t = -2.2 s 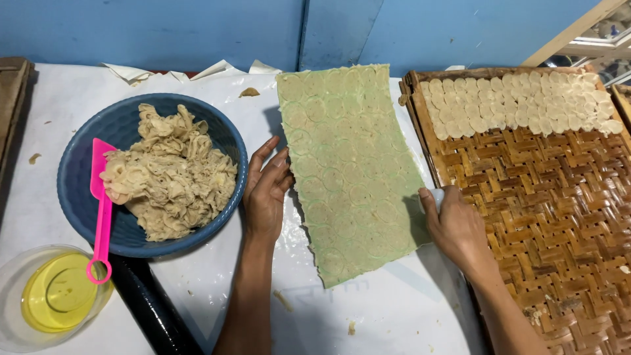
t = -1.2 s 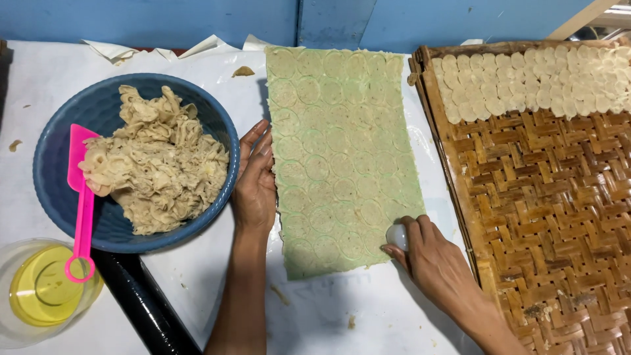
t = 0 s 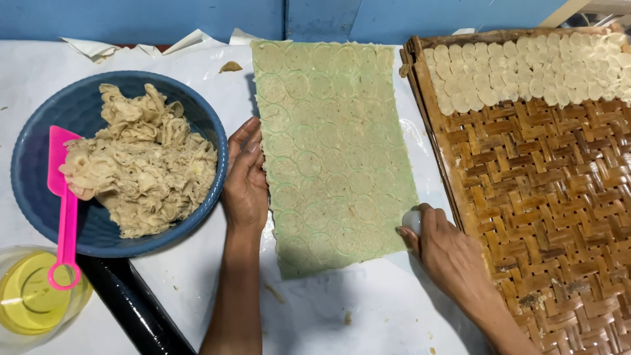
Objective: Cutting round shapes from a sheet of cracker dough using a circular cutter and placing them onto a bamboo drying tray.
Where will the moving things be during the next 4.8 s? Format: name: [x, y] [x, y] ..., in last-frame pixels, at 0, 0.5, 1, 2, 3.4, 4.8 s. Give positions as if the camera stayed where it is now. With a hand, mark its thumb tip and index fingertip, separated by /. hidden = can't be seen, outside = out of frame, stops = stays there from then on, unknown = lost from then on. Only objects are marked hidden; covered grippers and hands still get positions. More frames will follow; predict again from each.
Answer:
green board with dough sheet: [332, 158] [335, 159] [345, 168] [344, 162] [341, 181] [347, 179]
small white round cutter: [412, 222] [415, 220] [459, 132] [406, 113] stops
left hand: [253, 150]/[256, 120] [250, 148]/[256, 123] [258, 145]/[262, 122] [259, 149]/[262, 124] [224, 132]/[259, 116] [221, 136]/[251, 118]
right hand: [403, 228]/[426, 213] [408, 227]/[425, 215] [449, 143]/[473, 122] [377, 327]/[378, 276] [315, 160]/[305, 138] [276, 176]/[274, 176]

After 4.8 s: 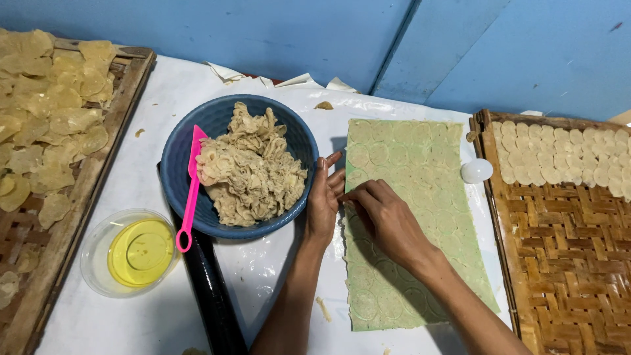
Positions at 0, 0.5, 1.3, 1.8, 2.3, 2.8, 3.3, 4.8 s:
green board with dough sheet: [414, 219] [414, 219] [410, 218] [410, 217] [405, 215] [406, 212] [407, 214] [407, 231]
strip of scrap dough: [343, 200] [346, 219] [340, 239] [339, 249] [341, 279] [345, 309] [355, 345] [263, 218]
left hand: [316, 161]/[337, 152] [317, 162]/[337, 153] [319, 164]/[337, 154] [320, 163]/[337, 154] [321, 168]/[340, 157] [321, 168]/[339, 158] [323, 169]/[339, 158] [302, 217]/[316, 203]
right hand: [354, 203]/[353, 203] [351, 217]/[352, 219] [351, 238]/[355, 242] [346, 254]/[347, 254] [352, 294]/[345, 278] [353, 328]/[348, 307] outside/[359, 335] [261, 231]/[262, 217]

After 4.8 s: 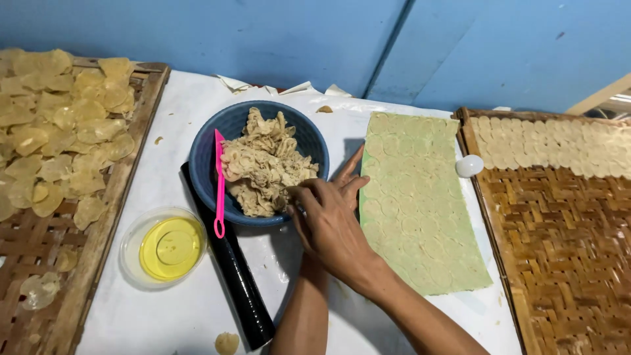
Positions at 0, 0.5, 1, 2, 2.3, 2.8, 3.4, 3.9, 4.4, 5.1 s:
green board with dough sheet: [416, 200] [422, 207] [421, 206] [426, 208] [427, 210] [417, 212] [397, 207] [411, 215] stops
round dough piece: hidden hidden [376, 169] [378, 171] [382, 173] [478, 194] [491, 173] stops
left hand: [322, 197]/[334, 184] [355, 159]/[369, 163] [353, 164]/[364, 161] [362, 168]/[372, 161] [364, 170]/[373, 162] [365, 170]/[374, 163] [345, 170]/[341, 164] [356, 176]/[357, 170] [350, 175]/[357, 168] [346, 178]/[351, 171]
right hand: [292, 206]/[292, 194] [387, 180]/[380, 163] [380, 170]/[379, 164] [384, 174]/[384, 167] [394, 171]/[388, 166] [489, 197]/[486, 193] [500, 171]/[503, 170] [506, 168]/[505, 164] [409, 206]/[402, 191] [389, 201]/[389, 199]

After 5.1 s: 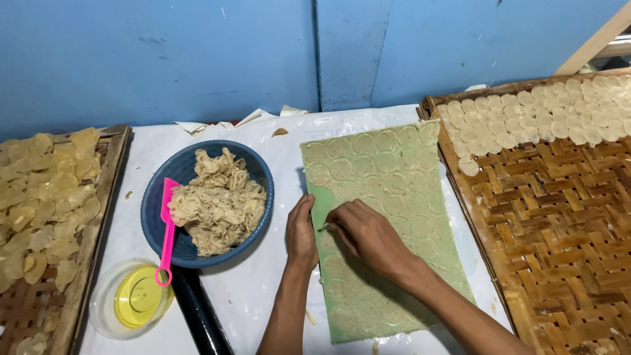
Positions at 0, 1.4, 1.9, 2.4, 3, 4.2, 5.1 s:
round dough piece: [327, 226] [480, 158] [487, 173] [486, 169] [482, 172] [490, 168] [474, 157]
right hand: [333, 226]/[333, 223] [483, 156]/[485, 154] [485, 177]/[490, 177] [486, 176]/[486, 173] [480, 178]/[481, 177] [498, 170]/[498, 164] [485, 150]/[486, 154]

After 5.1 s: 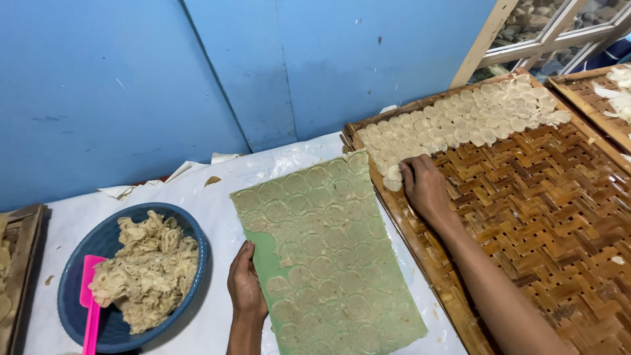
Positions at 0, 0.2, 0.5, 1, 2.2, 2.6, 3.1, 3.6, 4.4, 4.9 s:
green board with dough sheet: [325, 258] [336, 260] [350, 256] [349, 258] [349, 260] [352, 259] stops
round dough piece: [278, 287] [278, 287] [278, 287] [278, 287] [384, 230] [410, 177] stops
left hand: [247, 251]/[254, 238] [257, 249]/[264, 236] [269, 235]/[278, 225] [276, 232]/[285, 220] [276, 233]/[285, 223] [279, 230]/[286, 219] [279, 229]/[287, 221] [278, 229]/[287, 219] [280, 227]/[278, 218] [280, 227]/[277, 218]
right hand: [403, 165]/[406, 168] [402, 166]/[404, 165] [421, 162]/[415, 152] [321, 257]/[314, 249] [392, 229]/[391, 220] [414, 178]/[414, 173] [417, 173]/[416, 166] [320, 249]/[315, 243] [301, 251]/[297, 248] [301, 258]/[299, 254]

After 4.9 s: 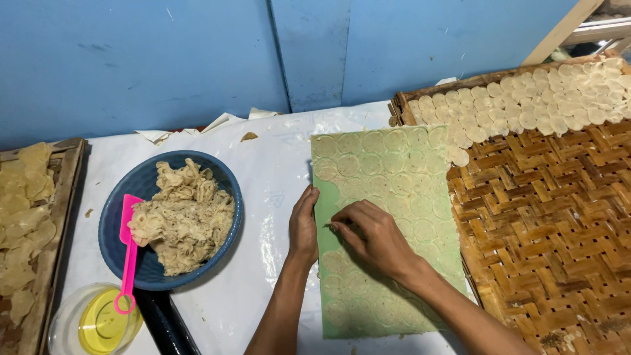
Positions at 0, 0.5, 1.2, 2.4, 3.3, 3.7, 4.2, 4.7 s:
round dough piece: hidden hidden [353, 236] [473, 156] [472, 148] stops
round dough piece: hidden hidden hidden [373, 205] [373, 205] [375, 204] [379, 208] [426, 187]
left hand: [315, 191]/[311, 182] [313, 197]/[313, 186] [315, 192]/[323, 178] stops
right hand: [337, 225]/[335, 221] [350, 217]/[331, 200] [355, 237]/[356, 233] [466, 155]/[469, 149] [387, 210]/[382, 201] [378, 211]/[378, 205] [387, 206]/[385, 199] [428, 191]/[429, 183]

